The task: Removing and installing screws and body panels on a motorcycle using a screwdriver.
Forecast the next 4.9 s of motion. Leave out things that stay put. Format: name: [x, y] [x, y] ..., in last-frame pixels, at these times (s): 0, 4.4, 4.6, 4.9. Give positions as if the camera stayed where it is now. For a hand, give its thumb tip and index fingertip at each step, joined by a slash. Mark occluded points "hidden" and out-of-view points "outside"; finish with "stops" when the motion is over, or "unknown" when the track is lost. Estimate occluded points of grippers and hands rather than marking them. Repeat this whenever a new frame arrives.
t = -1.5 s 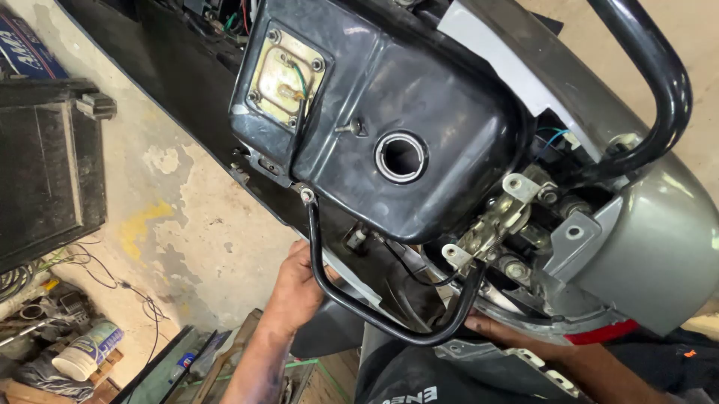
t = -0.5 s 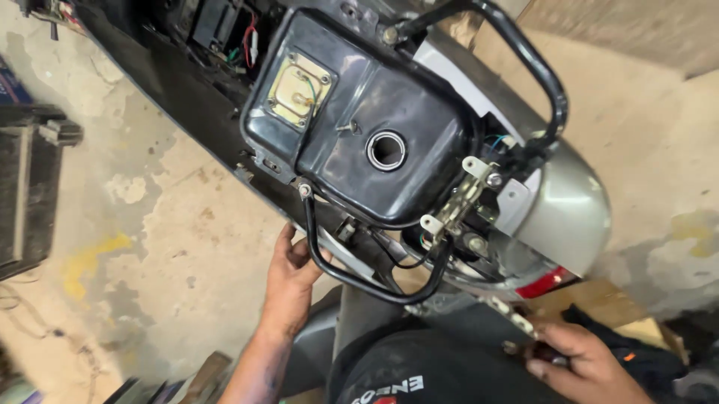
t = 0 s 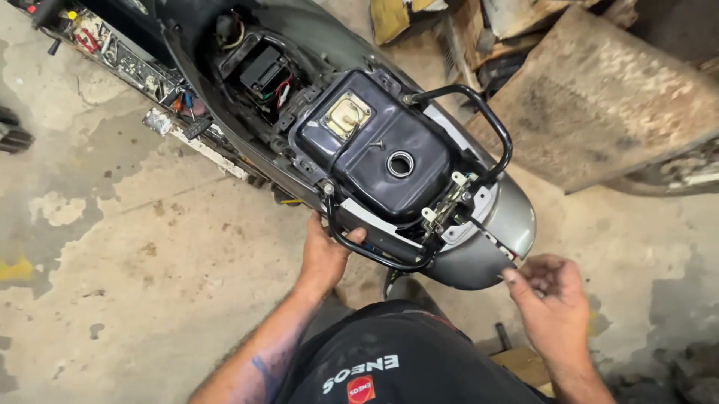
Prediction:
black plastic seat latch cover: hidden [220, 312] [290, 317] [416, 306]
right hand: [507, 276]/[530, 262] [216, 299]/[211, 294] [272, 337]/[275, 278] [445, 328]/[465, 243]

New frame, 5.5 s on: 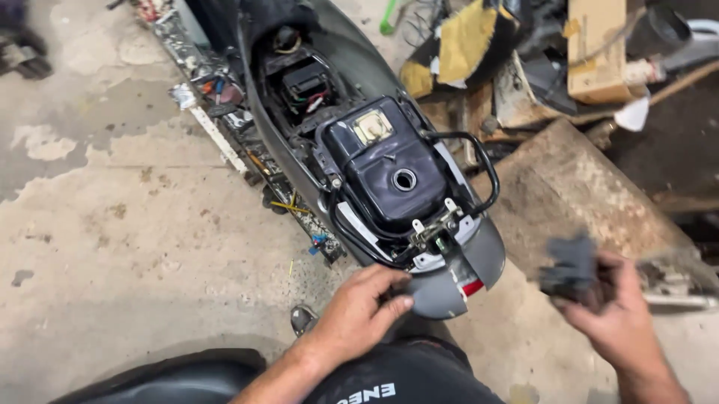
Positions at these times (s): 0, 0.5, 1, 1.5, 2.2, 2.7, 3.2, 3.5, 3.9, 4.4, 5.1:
gray left rear body panel: [331, 233] [351, 242] [356, 242] [352, 243] [346, 246] [349, 249] [344, 249] stops
black plastic seat latch cover: [571, 269] [558, 177] [484, 197] [445, 229] [439, 228] [448, 239] [454, 242] [451, 239] [456, 233] [446, 224] [453, 217]
left hand: [412, 300]/[411, 280] [439, 267]/[429, 255] [461, 278]/[448, 243] [446, 268]/[433, 247] [439, 277]/[427, 269] [450, 270]/[418, 227] [446, 282]/[422, 235] [448, 276]/[419, 232] [451, 267]/[422, 229] [432, 256]/[404, 224] [432, 254]/[403, 223]
right hand: [557, 303]/[580, 256] [558, 224]/[543, 178] [483, 239]/[468, 188] [476, 249]/[451, 198] [480, 249]/[455, 211] [482, 250]/[463, 219] [490, 246]/[456, 211] [486, 245]/[456, 209] [489, 244]/[460, 197] [483, 241]/[455, 193] [494, 237]/[478, 181]

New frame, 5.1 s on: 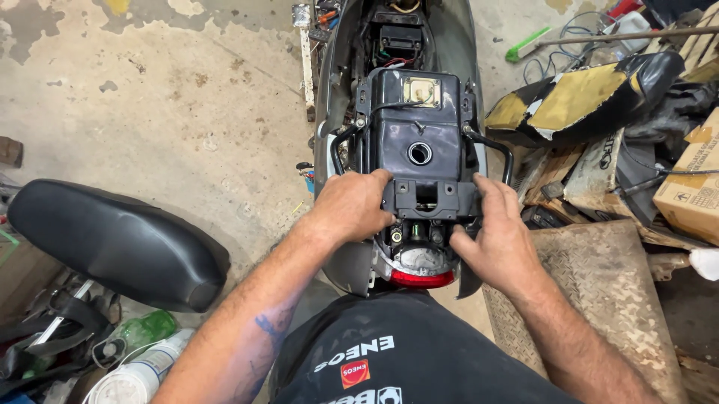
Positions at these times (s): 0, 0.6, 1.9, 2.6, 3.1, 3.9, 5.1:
gray right rear body panel: [482, 160] [482, 160] [482, 160] [478, 161] [478, 163] [474, 163] [459, 165]
left hand: [390, 219]/[385, 180] [389, 221]/[386, 179] [396, 207]/[388, 167] [395, 216]/[392, 180] [391, 219]/[383, 202] [400, 219]/[390, 192] [403, 202]/[433, 199]
right hand: [455, 238]/[474, 178] [445, 240]/[469, 181] [480, 207]/[480, 168] [472, 208]/[466, 195] [458, 222]/[456, 211] [470, 218]/[468, 219] [472, 215]/[471, 220]

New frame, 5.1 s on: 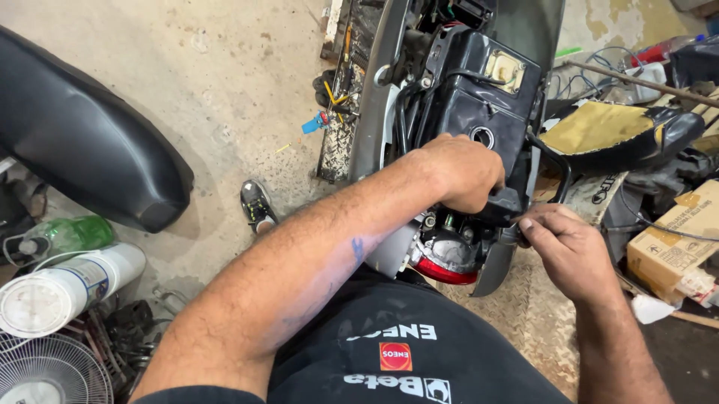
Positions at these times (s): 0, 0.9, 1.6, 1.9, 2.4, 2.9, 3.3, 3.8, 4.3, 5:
gray right rear body panel: [532, 168] [538, 169] [540, 167] [545, 167] stops
left hand: [474, 192]/[499, 197] [466, 187]/[500, 190] [445, 198]/[466, 189] [449, 200]/[469, 189] [450, 215]/[484, 172] [453, 202]/[502, 187] [459, 213]/[502, 176] [467, 214]/[489, 185] [469, 219]/[496, 178] [447, 217]/[466, 171]
right hand: [526, 224]/[520, 228] [524, 226]/[516, 230] [523, 228]/[513, 227] [524, 229]/[515, 224] [514, 236]/[510, 219] [518, 232]/[517, 211] [524, 234]/[519, 221] [517, 237]/[512, 220] [583, 225]/[583, 207] [513, 217]/[512, 186]

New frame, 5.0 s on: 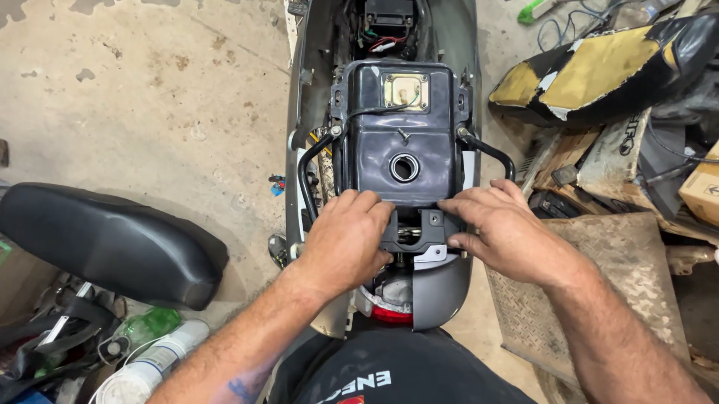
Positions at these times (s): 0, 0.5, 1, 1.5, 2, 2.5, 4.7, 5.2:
left hand: [383, 260]/[388, 209] [386, 269]/[379, 225] [390, 271]/[382, 224] [386, 223]/[390, 213] [390, 217]/[389, 200] [388, 224]/[385, 209] unknown
right hand: [447, 244]/[442, 209] [446, 245]/[435, 212] [446, 245]/[435, 210] [446, 239]/[432, 209] [446, 237]/[436, 225] [456, 228]/[444, 204] [240, 11]/[237, 14] unknown

